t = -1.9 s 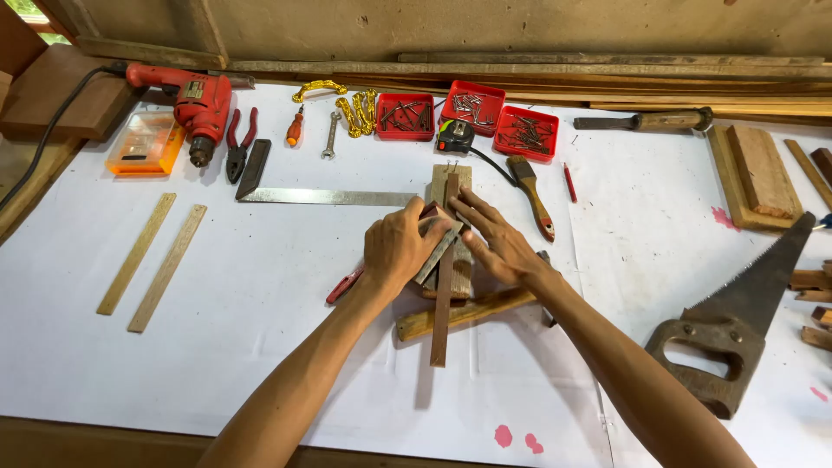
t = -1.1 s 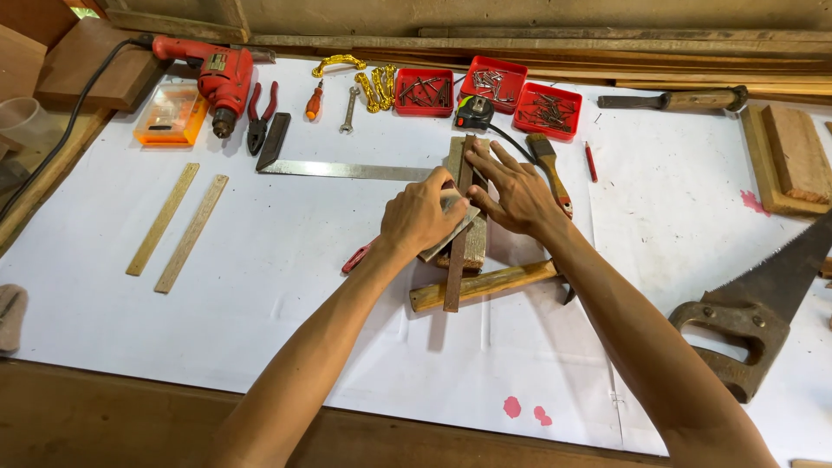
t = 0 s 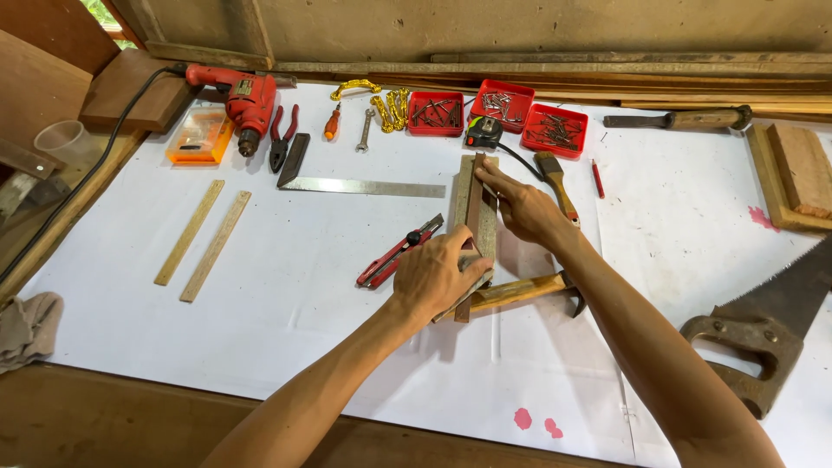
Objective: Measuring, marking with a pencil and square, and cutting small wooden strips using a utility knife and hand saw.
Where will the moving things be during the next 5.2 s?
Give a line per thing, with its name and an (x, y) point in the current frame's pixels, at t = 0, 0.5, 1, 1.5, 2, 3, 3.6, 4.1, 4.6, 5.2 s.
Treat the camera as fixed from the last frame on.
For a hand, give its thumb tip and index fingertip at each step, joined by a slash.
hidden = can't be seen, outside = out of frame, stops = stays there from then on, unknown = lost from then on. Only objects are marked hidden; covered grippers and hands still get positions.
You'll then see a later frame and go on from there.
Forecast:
folded sandpaper: (468, 281) (470, 222) (467, 232) (468, 203) (466, 236) (460, 209) (576, 200) (655, 260) (648, 272) (648, 272)
dark notched wooden strip: (472, 238) (473, 241) (469, 231) (468, 225) (470, 229) (488, 216) (488, 216) (488, 216) (488, 216) (482, 237)
left hand: (493, 264)/(466, 247) (487, 197)/(463, 190) (483, 213)/(459, 202) (482, 186)/(459, 179) (483, 216)/(459, 206) (469, 180)/(459, 178) (577, 173)/(582, 180) (648, 239)/(652, 215) (617, 258)/(611, 228) (503, 226)/(472, 197)
right hand: (503, 200)/(478, 170) (501, 209)/(482, 176) (504, 198)/(476, 169) (505, 189)/(477, 167) (512, 194)/(481, 167) (503, 201)/(489, 145) (608, 189)/(616, 146) (664, 254)/(670, 222) (649, 252)/(656, 202) (501, 240)/(498, 207)

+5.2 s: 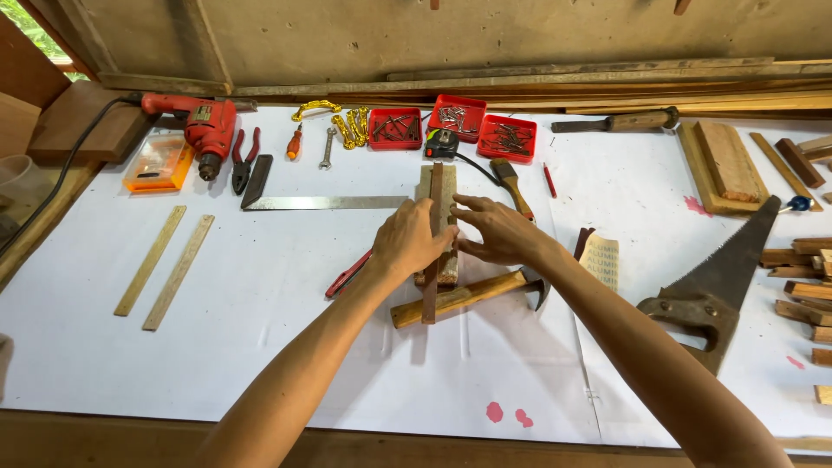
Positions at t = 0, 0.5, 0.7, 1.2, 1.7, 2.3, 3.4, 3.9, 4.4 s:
dark notched wooden strip: (433, 242) (452, 217) (469, 206) (386, 201) (250, 234) (170, 253) (138, 244) (129, 251) (129, 251)
left hand: (456, 231)/(426, 206) (455, 207)/(459, 208) (466, 205)/(475, 213) (382, 198)/(383, 190) (242, 260)/(213, 240) (143, 284)/(128, 278) (87, 265)/(93, 266) (110, 270)/(72, 240) (278, 225)/(272, 221)
right hand: (456, 245)/(451, 214) (461, 240)/(466, 183) (468, 232)/(476, 176) (390, 234)/(391, 177) (283, 240)/(271, 229) (168, 252)/(137, 238) (113, 255)/(95, 231) (161, 266)/(129, 236) (327, 231)/(316, 198)

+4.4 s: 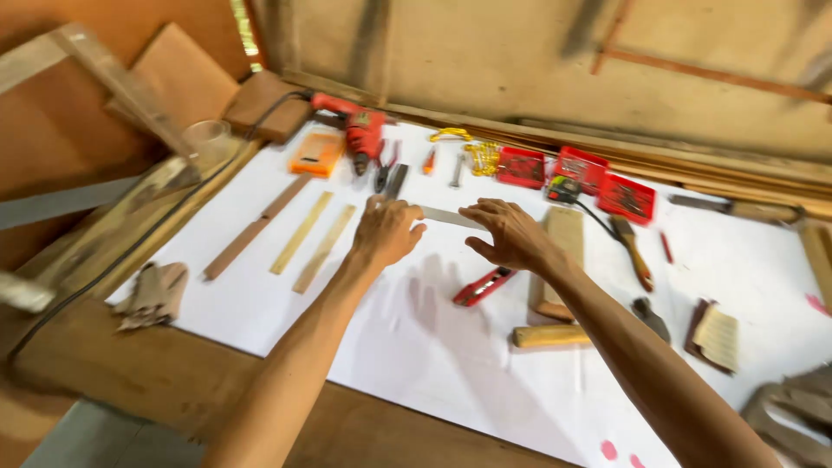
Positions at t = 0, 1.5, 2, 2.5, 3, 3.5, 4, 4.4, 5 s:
dark wooden strip with saw cuts: hidden hidden outside outside outside outside outside outside (681, 291)
left hand: (424, 227)/(417, 222) outside outside outside outside outside outside (813, 303)/(785, 295) (637, 296)/(630, 281)
right hand: (468, 241)/(463, 210) outside outside outside outside outside outside outside (703, 303)/(707, 287)

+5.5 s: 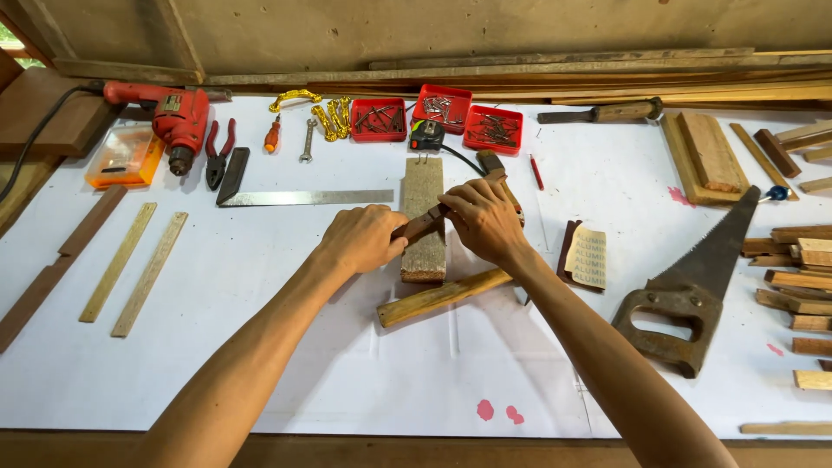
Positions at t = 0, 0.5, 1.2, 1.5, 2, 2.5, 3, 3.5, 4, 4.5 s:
dark wooden strip with saw cuts: (435, 214) (423, 218) (422, 234) (430, 231) (428, 231) (441, 219) stops
thin yellowish wooden slat: (118, 261) (118, 261) (118, 261) (118, 261) (118, 261) (118, 261) (118, 261) (107, 254) (105, 248) (111, 225)
left hand: (404, 244)/(397, 237) (413, 249)/(399, 235) (425, 268)/(413, 236) (443, 258)/(422, 240) (436, 260)/(413, 237) (334, 288)/(323, 286) (162, 304)/(143, 298) (105, 267)/(85, 270) (79, 253)/(83, 252) (83, 251)/(87, 248)
right hand: (448, 211)/(442, 197) (435, 217)/(431, 201) (432, 232)/(427, 211) (434, 230)/(425, 205) (437, 261)/(427, 204) (365, 259)/(349, 237) (197, 276)/(179, 261) (133, 259)/(104, 235) (113, 243)/(92, 212) (107, 172)/(82, 136)

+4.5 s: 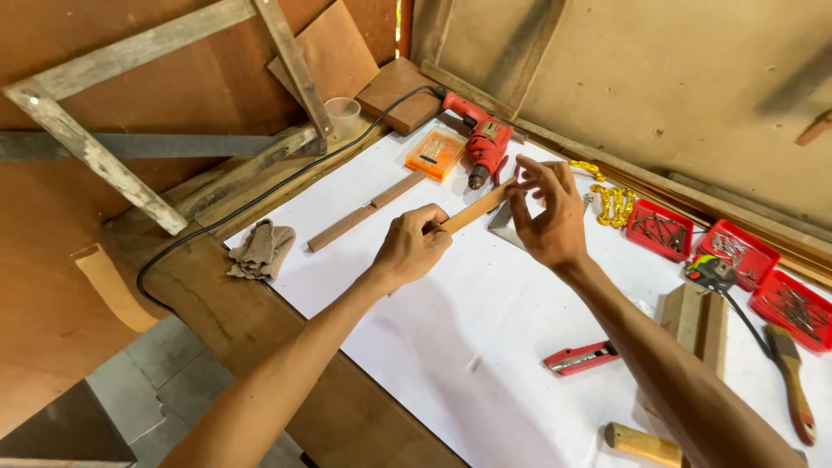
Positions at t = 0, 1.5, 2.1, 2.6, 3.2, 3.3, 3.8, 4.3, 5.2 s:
dark wooden strip with saw cuts: (712, 364) (694, 372) (698, 376) (699, 374) (701, 377) (703, 377) (705, 388) stops
thin yellowish wooden slat: (458, 220) (627, 327) (630, 331) (624, 327) (619, 331) (625, 332) (587, 321) (411, 313) (394, 248)
left hand: (445, 234)/(444, 231) (716, 367)/(680, 357) (722, 380)/(674, 362) (716, 378)/(673, 361) (705, 368)/(665, 360) (713, 370)/(671, 363) (656, 334)/(642, 335) (440, 325)/(437, 308) (418, 241)/(408, 223)
right hand: (512, 192)/(518, 161) (732, 425)/(746, 355) (743, 392)/(738, 354) (747, 388)/(734, 353) (736, 375)/(727, 353) (738, 376)/(728, 353) (692, 347)/(685, 325) (472, 307)/(455, 286) (426, 249)/(424, 219)

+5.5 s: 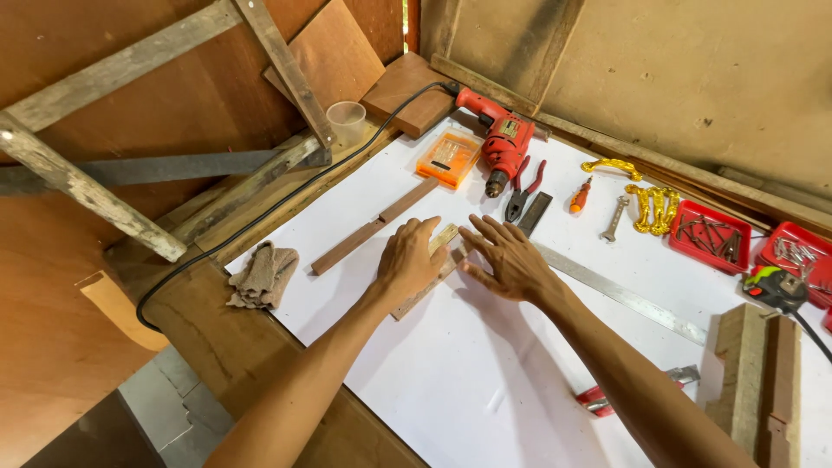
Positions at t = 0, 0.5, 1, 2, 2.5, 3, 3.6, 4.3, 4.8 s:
dark wooden strip with saw cuts: (780, 419) (780, 419) (780, 419) (798, 422) (798, 366) (790, 347) (788, 346) outside outside
left hand: (446, 249)/(435, 218) (558, 311)/(552, 277) (727, 396)/(724, 360) (796, 454)/(769, 428) (767, 358)/(773, 344) (758, 340)/(761, 326) (744, 334)/(748, 321) (800, 375)/(830, 338) outside
right hand: (464, 265)/(462, 227) (592, 338)/(592, 284) (785, 441)/(794, 380) outside (830, 393)/outside (812, 365)/(818, 354) (802, 362)/(810, 351) outside outside

